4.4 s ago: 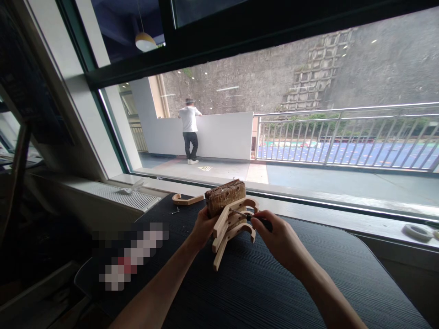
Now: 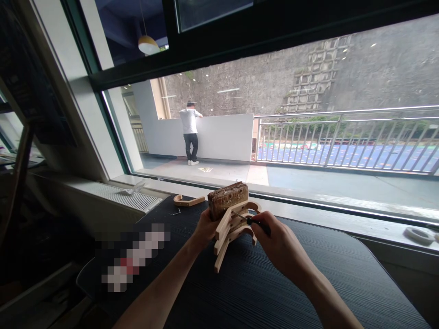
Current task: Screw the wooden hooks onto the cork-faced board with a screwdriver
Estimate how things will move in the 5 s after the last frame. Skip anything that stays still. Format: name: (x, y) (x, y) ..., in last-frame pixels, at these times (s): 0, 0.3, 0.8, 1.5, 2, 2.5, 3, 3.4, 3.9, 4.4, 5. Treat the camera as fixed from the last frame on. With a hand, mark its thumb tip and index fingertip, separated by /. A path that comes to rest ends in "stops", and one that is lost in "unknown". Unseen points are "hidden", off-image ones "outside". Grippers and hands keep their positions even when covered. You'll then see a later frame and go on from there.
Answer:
right hand: (254, 224)/(253, 224) (257, 222)/(257, 224) (257, 220)/(255, 221) (256, 220)/(256, 222) (251, 227)/(251, 224) (251, 227)/(249, 222) (255, 217)/(254, 221) (251, 225)/(250, 221) (249, 226)/(245, 219) (250, 218)/(247, 220) (253, 217)/(250, 219)

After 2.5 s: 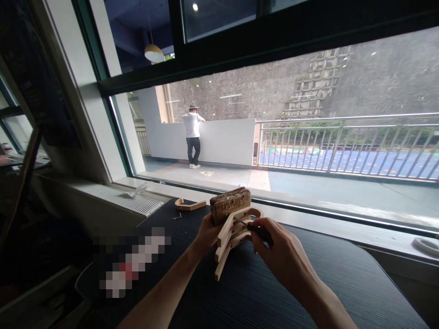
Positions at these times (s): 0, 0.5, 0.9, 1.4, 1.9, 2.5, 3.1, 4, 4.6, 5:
right hand: (253, 234)/(252, 228) (257, 223)/(256, 227) (253, 231)/(252, 227) (251, 233)/(247, 224) (253, 224)/(249, 226) (255, 223)/(252, 225) (254, 230)/(251, 226) (257, 223)/(255, 226) (257, 225)/(257, 227) (255, 233)/(253, 224)

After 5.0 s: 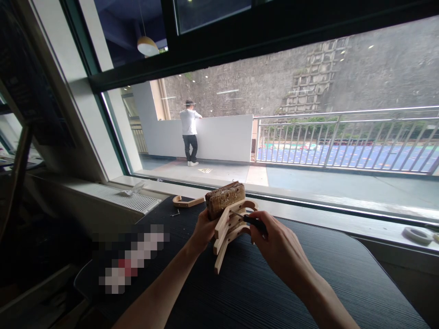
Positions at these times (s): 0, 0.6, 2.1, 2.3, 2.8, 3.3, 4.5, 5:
right hand: (251, 227)/(249, 219) (251, 225)/(249, 221) (248, 225)/(247, 219) (251, 228)/(246, 221) (251, 222)/(248, 223) (250, 226)/(244, 221) (250, 223)/(248, 220) (247, 217)/(246, 217)

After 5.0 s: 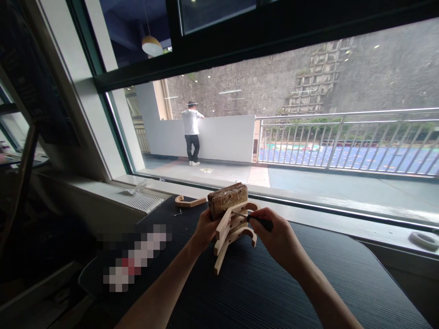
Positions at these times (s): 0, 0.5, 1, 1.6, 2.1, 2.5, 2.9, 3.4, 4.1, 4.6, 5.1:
black-handled screwdriver: (253, 218) (254, 218) (248, 221) (245, 223) (248, 220) (247, 225) (248, 221) (248, 227) (247, 227) (251, 226) (247, 227)
right hand: (251, 219)/(250, 218) (254, 223)/(252, 221) (248, 222)/(242, 219) (247, 224)/(240, 219) (249, 219)/(245, 222) (248, 226)/(238, 222) (247, 221)/(240, 221) (247, 227)/(237, 222) (247, 228)/(236, 219) (246, 226)/(238, 221) (249, 231)/(238, 223)

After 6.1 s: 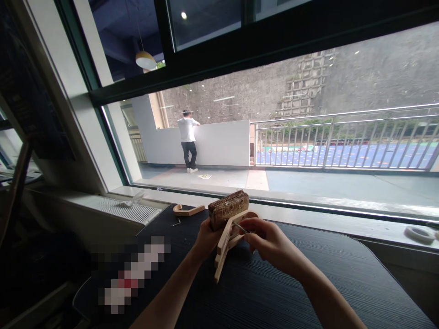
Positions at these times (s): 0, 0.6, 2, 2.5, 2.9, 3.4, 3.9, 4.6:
right hand: (246, 235)/(238, 229) (246, 232)/(245, 230) (246, 234)/(240, 231) (244, 230)/(239, 230) (247, 238)/(239, 231) (245, 232)/(238, 230) (246, 233)/(241, 224) (248, 244)/(243, 235)

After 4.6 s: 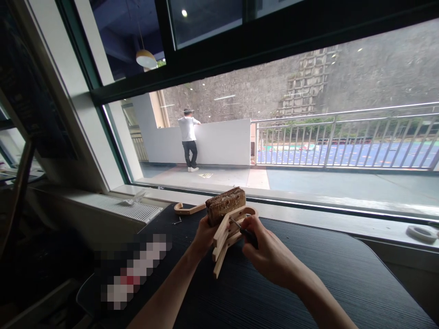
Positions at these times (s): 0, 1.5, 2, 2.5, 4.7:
cork-faced board with wooden hooks: (227, 216) (227, 216) (229, 216) (228, 216) (257, 317)
black-handled screwdriver: (246, 233) (252, 224) (251, 225) (251, 225) (247, 243)
left hand: (230, 226)/(227, 219) (230, 225)/(227, 217) (231, 225)/(228, 219) (230, 225)/(228, 219) (250, 259)/(248, 262)
right hand: (248, 242)/(243, 234) (252, 225)/(251, 224) (251, 228)/(247, 225) (250, 228)/(245, 224) (254, 254)/(253, 252)

